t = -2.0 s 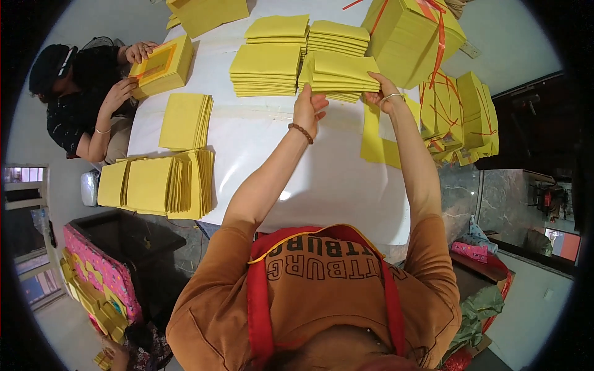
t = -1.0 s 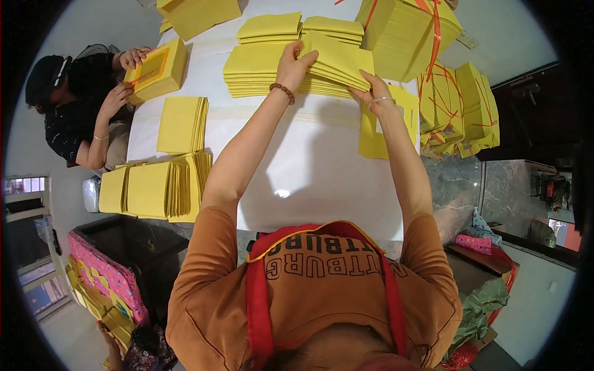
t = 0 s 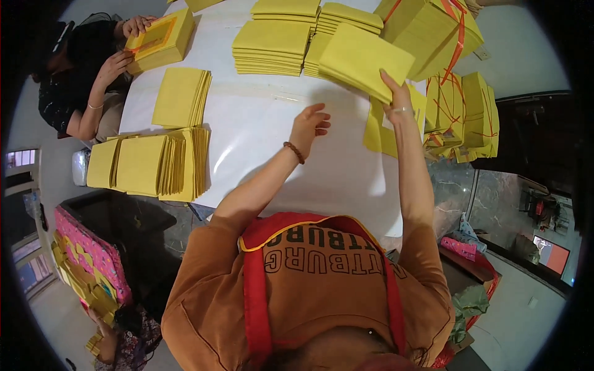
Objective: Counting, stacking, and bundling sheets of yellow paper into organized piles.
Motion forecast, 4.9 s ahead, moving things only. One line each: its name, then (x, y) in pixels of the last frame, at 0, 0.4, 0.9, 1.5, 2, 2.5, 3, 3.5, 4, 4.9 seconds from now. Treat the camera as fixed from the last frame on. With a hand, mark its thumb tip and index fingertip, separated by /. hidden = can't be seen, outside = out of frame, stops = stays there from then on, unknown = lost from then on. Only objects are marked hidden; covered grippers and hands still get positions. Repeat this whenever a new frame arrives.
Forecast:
stack of folded yellow paper: (365, 61) (345, 55) (346, 55) (349, 72) (404, 94) (382, 102) (371, 104) (365, 104) (358, 101) (350, 98)
left hand: (322, 113)/(321, 104) (314, 72)/(315, 78) (326, 51)/(323, 58) (336, 83)/(322, 85) (393, 125)/(377, 80) (358, 98)/(363, 72) (349, 92)/(357, 74) (350, 95)/(350, 76) (353, 96)/(342, 74) (354, 97)/(326, 72)
right hand: (382, 70)/(384, 66) (362, 53)/(361, 55) (362, 60)/(360, 62) (370, 77)/(376, 71) (400, 107)/(379, 87) (379, 118)/(353, 106) (372, 118)/(346, 107) stops

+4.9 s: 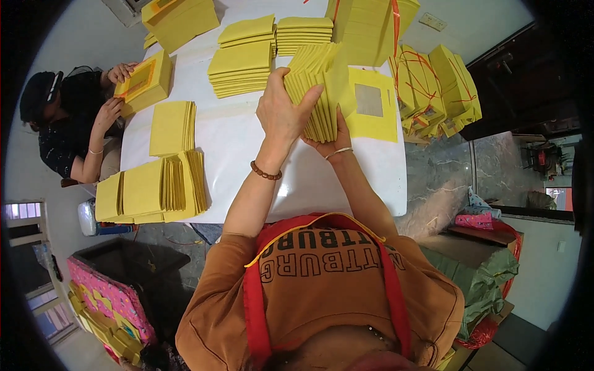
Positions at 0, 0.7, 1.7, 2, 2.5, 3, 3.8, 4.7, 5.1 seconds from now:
stack of folded yellow paper: (315, 91) (331, 89) (277, 72) (315, 97) (296, 111) (314, 90) (302, 65) (291, 47) (291, 43)
stack of folded yellow paper: (240, 69) (240, 69) (240, 69) (240, 69) (240, 69) (240, 69) (240, 58) (234, 42) (234, 40)
stack of folded yellow paper: (247, 31) (247, 31) (247, 31) (247, 31) (247, 31) (247, 31) (247, 31) (241, 11) (241, 8)
stack of folded yellow paper: (303, 33) (303, 33) (303, 33) (303, 33) (303, 33) (303, 33) (303, 33) (293, 13) (291, 10)
left hand: (314, 86)/(285, 72) (330, 105)/(288, 78) (249, 69)/(244, 60) (292, 98)/(279, 86) (277, 142)/(266, 107) (294, 106)/(279, 91) (228, 72)/(219, 89) (240, 51)/(214, 66) (240, 48)/(216, 62)
right hand: (341, 106)/(316, 102) (340, 124)/(324, 113) (327, 168)/(338, 137) (332, 113)/(355, 100) (310, 128)/(329, 88) (328, 96)/(346, 78) (317, 61)/(321, 63) (304, 43)/(306, 44) (304, 35)/(303, 41)

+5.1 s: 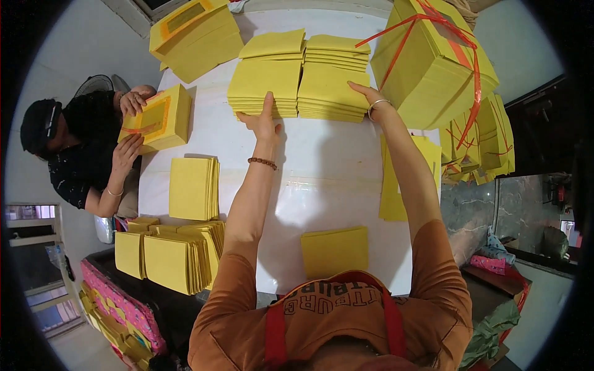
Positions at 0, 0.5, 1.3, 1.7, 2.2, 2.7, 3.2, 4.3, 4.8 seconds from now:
thin bunch of folded yellow paper: (334, 251) (334, 251) (335, 244) (339, 243) (357, 249) (367, 245) (362, 239) (258, 138) (266, 143)
left hand: (271, 95)/(242, 105) (273, 151)/(255, 142) (313, 249)/(290, 223) (315, 243)/(297, 221) (333, 251)/(330, 233) (340, 251)/(332, 235) (340, 240)/(342, 234) (244, 144)/(232, 145) (248, 128)/(230, 117)
right hand: (350, 82)/(347, 86) (370, 162)/(382, 143) (355, 245)/(371, 225) (356, 241)/(366, 223) (375, 251)/(373, 234) (373, 243)/(369, 231) (377, 226)/(376, 205) (295, 180)/(289, 167) (276, 151)/(275, 127)

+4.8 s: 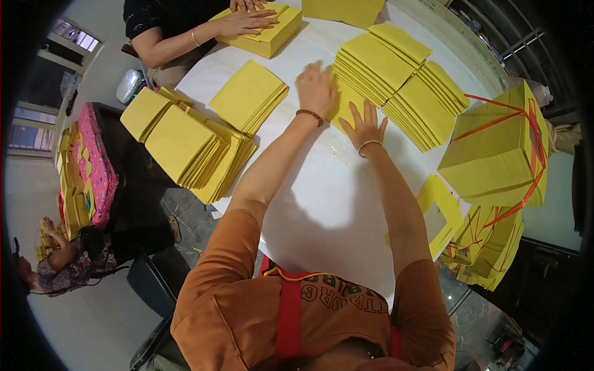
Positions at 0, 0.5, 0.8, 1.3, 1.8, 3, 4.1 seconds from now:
thin bunch of folded yellow paper: (347, 109) (338, 105) (347, 105) (425, 161) stops
red plastic ribbon: (533, 121) (533, 121) (533, 121) (534, 132) (533, 128) (555, 147) (495, 224)
left hand: (335, 87)/(328, 67) (337, 97)/(332, 80) (343, 90)/(340, 82) (505, 118)/(516, 113) (527, 103)/(521, 99) (550, 143)/(555, 129) (541, 77)/(536, 73)
right hand: (341, 122)/(352, 104) (337, 134)/(347, 114) (496, 213)/(503, 189) (535, 145)/(532, 132) (535, 138)/(535, 135) (565, 162)/(563, 154) (510, 256)/(505, 256)

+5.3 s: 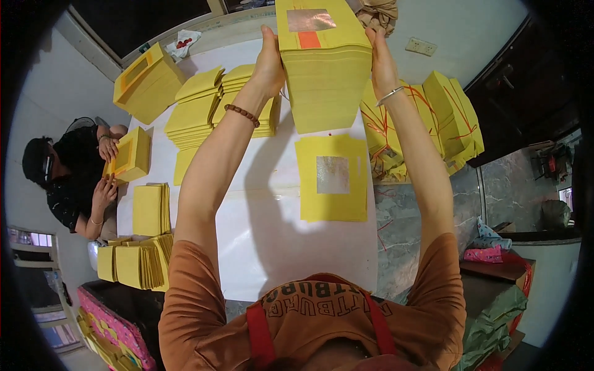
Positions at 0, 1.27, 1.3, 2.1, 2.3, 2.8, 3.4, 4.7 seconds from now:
left hand: (264, 27)/(302, 32) (299, 71)/(321, 39) (298, 71)/(321, 39) (296, 63)/(309, 20) (295, 57)/(306, 10) (296, 56)/(304, 9) (296, 65)/(305, 21) unknown
right hand: (383, 29)/(359, 30) (329, 84)/(373, 64) (328, 83)/(373, 64) (325, 88)/(372, 68) (325, 88)/(372, 66) (326, 93)/(372, 67) (326, 92)/(369, 73) (326, 80)/(363, 62)

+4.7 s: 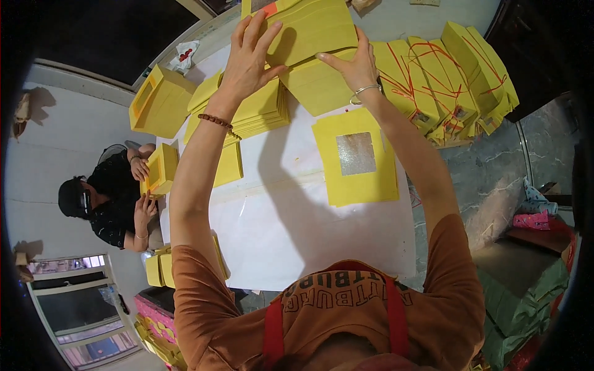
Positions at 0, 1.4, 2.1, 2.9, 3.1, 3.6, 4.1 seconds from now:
tall stack of foil-printed yellow sheets: (310, 26) (303, 30) (305, 30) (308, 30) (308, 30) (302, 23) (288, 6)
right hand: (320, 57)/(356, 27) (318, 60)/(351, 26) (317, 52)/(349, 26) (299, 90)/(297, 70) (296, 91)/(294, 71) (284, 78)/(283, 65) (315, 40)/(289, 37)

